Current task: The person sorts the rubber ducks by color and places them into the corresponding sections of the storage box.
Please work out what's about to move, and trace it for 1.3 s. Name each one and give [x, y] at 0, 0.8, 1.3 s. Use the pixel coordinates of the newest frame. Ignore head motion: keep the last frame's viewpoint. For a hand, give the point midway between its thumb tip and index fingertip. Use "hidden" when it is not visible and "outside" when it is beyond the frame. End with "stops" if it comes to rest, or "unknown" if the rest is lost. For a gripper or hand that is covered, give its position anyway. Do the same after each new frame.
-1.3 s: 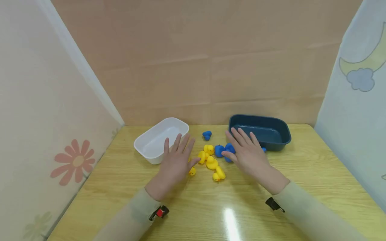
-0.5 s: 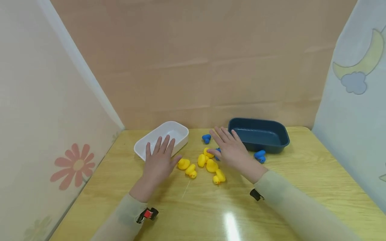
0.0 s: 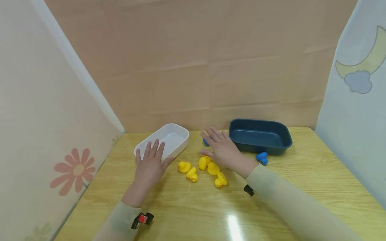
left hand: [169, 152] [158, 153] [152, 154]
right hand: [204, 143] [198, 143] [192, 141]

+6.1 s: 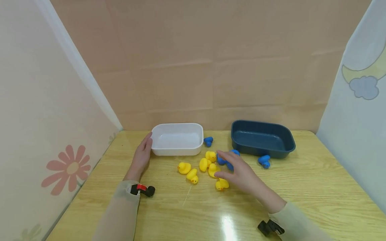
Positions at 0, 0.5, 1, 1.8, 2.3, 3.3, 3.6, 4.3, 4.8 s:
yellow rubber duck: [222, 184] [222, 184] [222, 184] [223, 182] [223, 181] [212, 152] [206, 143] [197, 137] [193, 136]
right hand: [219, 163] [223, 175] [224, 179] [225, 184] [226, 184] [217, 152] [210, 145] [200, 139] [196, 138]

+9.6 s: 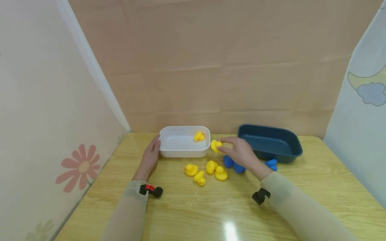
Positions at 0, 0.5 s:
right hand: [222, 146] [215, 141]

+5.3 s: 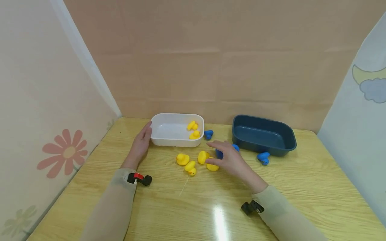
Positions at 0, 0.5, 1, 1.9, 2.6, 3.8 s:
yellow rubber duck: [212, 165] [212, 165] [213, 164] [212, 148] [205, 135] hidden
right hand: [210, 154] [213, 161] [214, 162] [216, 146] [207, 132] unknown

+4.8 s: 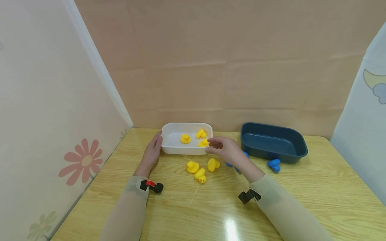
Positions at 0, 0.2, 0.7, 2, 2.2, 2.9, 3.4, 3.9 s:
yellow rubber duck: [213, 165] [213, 165] [213, 165] [213, 164] [213, 165] [213, 162] [212, 156] [211, 151]
right hand: [210, 146] [211, 150] [211, 158] [213, 164] [213, 164] [214, 161] [214, 154] [213, 149]

